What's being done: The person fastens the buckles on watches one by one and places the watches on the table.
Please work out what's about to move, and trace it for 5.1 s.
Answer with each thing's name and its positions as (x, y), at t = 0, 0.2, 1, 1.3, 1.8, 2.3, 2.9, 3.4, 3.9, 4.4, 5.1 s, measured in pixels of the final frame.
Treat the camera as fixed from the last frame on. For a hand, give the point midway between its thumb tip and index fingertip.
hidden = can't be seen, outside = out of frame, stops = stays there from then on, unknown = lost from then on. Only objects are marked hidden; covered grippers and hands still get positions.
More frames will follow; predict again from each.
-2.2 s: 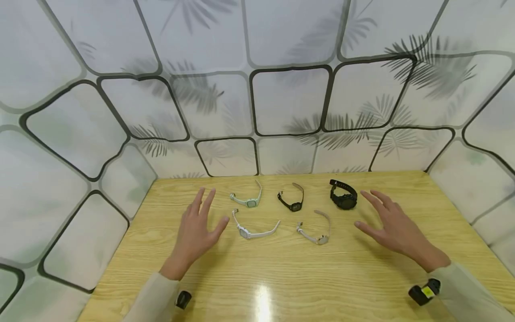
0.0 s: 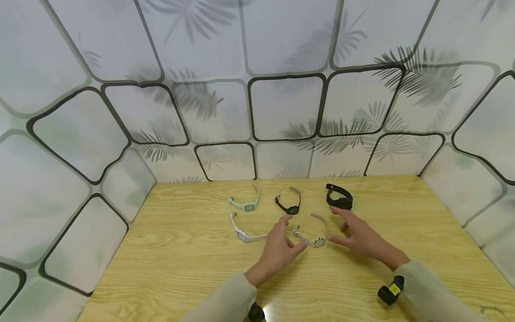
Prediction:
left hand: (300, 227) (301, 228) (304, 232) (305, 234) (303, 238) (302, 235) (304, 229) (303, 226) (303, 225) (303, 223) (301, 218)
right hand: (329, 221) (327, 222) (317, 227) (317, 229) (319, 231) (319, 230) (318, 228) (319, 228) (323, 219) (324, 216) (326, 214)

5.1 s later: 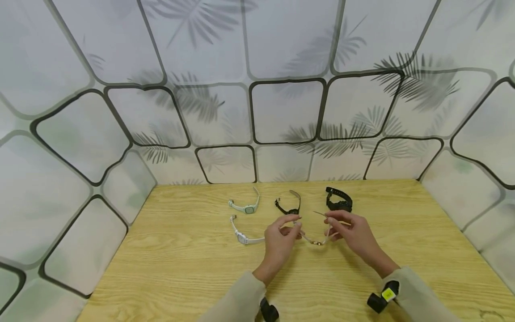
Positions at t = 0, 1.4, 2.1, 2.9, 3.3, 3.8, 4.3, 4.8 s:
right hand: (326, 217) (321, 224) (321, 226) (319, 226) (316, 225) (311, 226) (313, 231) (311, 230)

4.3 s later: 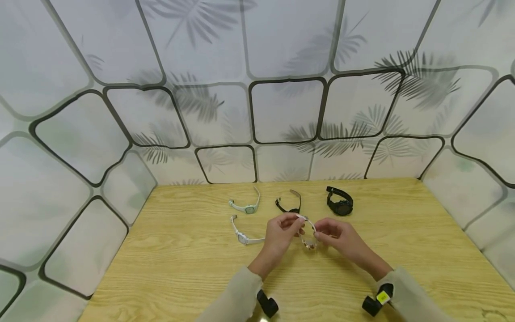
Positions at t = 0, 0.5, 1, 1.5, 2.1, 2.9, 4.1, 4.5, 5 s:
white-strap watch with round metal face: (310, 243) (309, 242) (310, 241) (311, 242) (303, 220) (302, 219) (306, 226) stops
right hand: (313, 231) (311, 230) (312, 230) (312, 230) (315, 209) (306, 210) (311, 209) stops

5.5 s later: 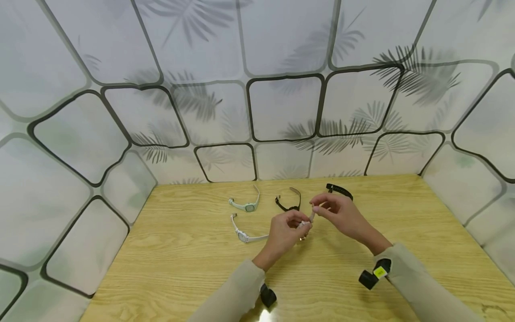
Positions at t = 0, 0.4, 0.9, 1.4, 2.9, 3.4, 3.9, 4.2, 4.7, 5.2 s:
right hand: (312, 206) (313, 205) (313, 206) (311, 207) (311, 214) (314, 220) (315, 225) stops

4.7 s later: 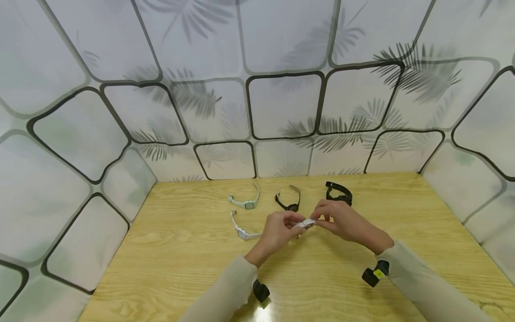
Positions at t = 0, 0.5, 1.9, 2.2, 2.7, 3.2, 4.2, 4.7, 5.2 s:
left hand: (307, 225) (304, 219) (301, 219) (302, 219) (301, 218) (301, 218) (299, 215) (295, 207) (297, 209)
right hand: (312, 223) (311, 221) (309, 217) (308, 218) (308, 218) (306, 219) (304, 217) (303, 214) (301, 220)

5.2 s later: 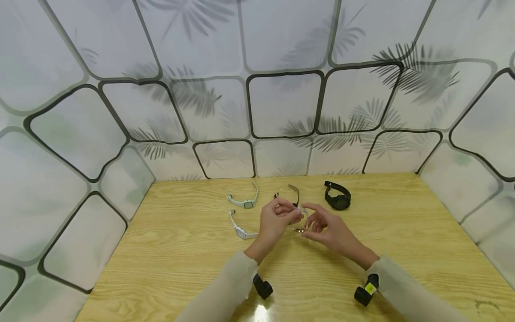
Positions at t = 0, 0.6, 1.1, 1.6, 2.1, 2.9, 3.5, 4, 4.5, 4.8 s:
white-strap watch with round metal face: (300, 224) (305, 220) (307, 222) (307, 224) (309, 230) stops
left hand: (297, 208) (299, 215) (303, 223) (303, 224) (306, 231) (307, 232) (307, 232) (307, 231) (300, 225) (291, 221)
right hand: (301, 219) (305, 218) (308, 219) (310, 223) (312, 228) (312, 231) (313, 230) (313, 230) (313, 221) (309, 218)

